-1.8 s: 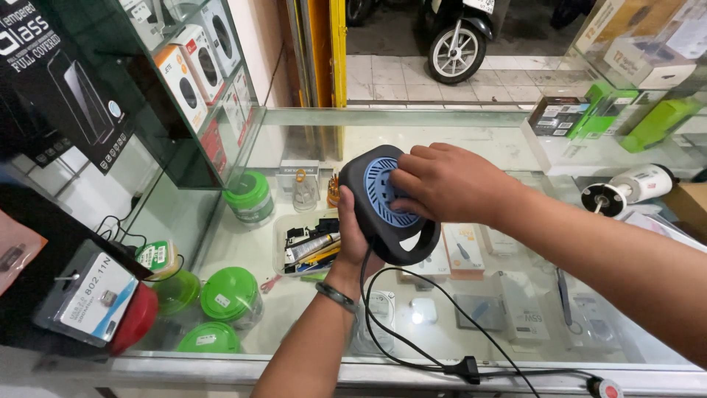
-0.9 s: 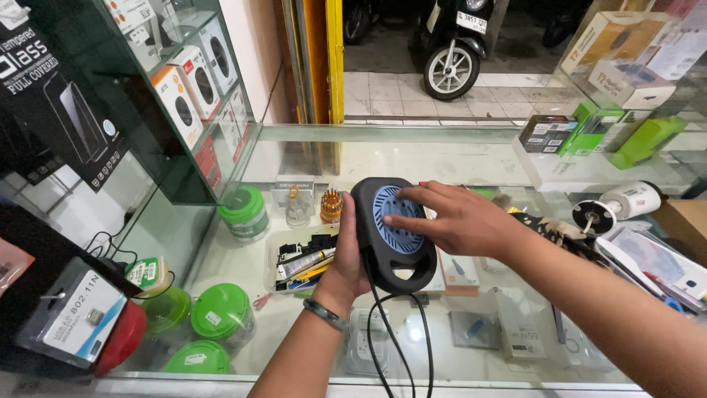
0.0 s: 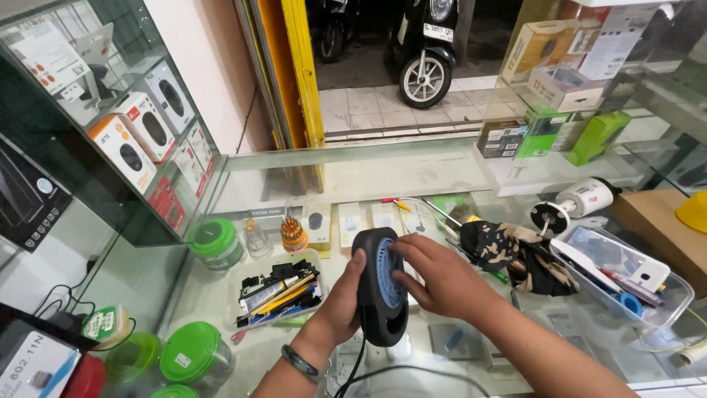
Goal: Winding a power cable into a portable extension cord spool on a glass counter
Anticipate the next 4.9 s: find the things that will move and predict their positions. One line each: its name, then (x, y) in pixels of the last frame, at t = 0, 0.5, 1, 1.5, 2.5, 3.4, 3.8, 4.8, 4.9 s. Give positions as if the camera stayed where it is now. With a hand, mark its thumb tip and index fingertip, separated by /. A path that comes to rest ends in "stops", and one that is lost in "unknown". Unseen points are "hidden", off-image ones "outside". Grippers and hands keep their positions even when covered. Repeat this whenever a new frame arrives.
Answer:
black and blue extension cord spool: (380, 284) (378, 283) (383, 283) (384, 284) (362, 263) (333, 249) (351, 241) (365, 222) (363, 222)
left hand: (361, 249)/(400, 255) (335, 237)/(396, 245) (364, 247)/(404, 257) (359, 252)/(398, 248) (376, 266)/(352, 229) (321, 253)/(337, 237) (332, 236)/(333, 228) (375, 261)/(313, 216) (372, 257)/(315, 217)
right hand: (394, 275)/(390, 247) (396, 289)/(381, 265) (398, 258)/(398, 261) (394, 278)/(402, 264) (394, 274)/(391, 266) (343, 390)/(345, 373) (371, 300)/(386, 322) (433, 294)/(403, 245) (420, 334)/(401, 280)

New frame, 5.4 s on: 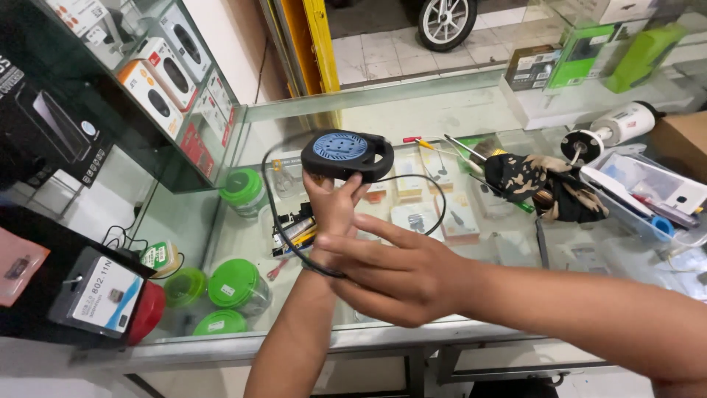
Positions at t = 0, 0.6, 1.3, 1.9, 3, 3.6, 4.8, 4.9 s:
black and blue extension cord spool: (346, 154) (312, 133) (398, 146) (408, 180) (427, 195) (416, 192) (418, 203) (428, 201)
left hand: (358, 177)/(314, 159) (335, 160)/(273, 148) (405, 190)/(348, 142) (389, 208)/(400, 165) (435, 235)/(414, 164) (399, 217)/(411, 174) (435, 257)/(394, 165) (451, 265)/(389, 159)
right hand: (345, 289)/(340, 284) (576, 251)/(561, 260) (408, 190)/(428, 121) (450, 173)/(435, 159) (447, 173)/(445, 176) (444, 193)/(430, 167) (433, 187)/(433, 193) (436, 182)/(434, 207)

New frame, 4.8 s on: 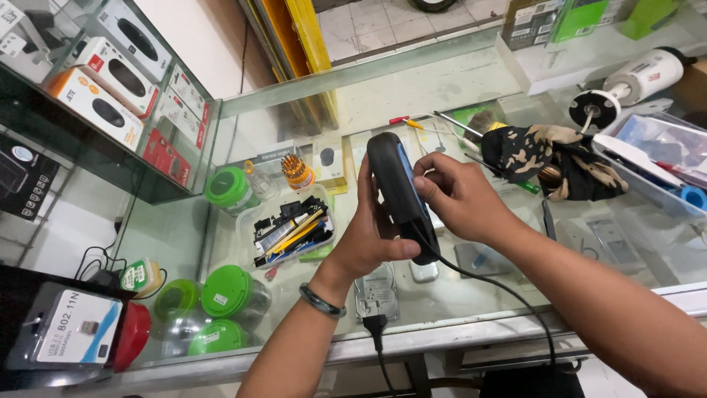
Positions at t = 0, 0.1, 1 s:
left hand: (419, 259)/(370, 153) (439, 266)/(362, 149) (384, 228)/(408, 168)
right hand: (416, 176)/(417, 181) (419, 169)/(419, 198) (421, 186)/(410, 174)

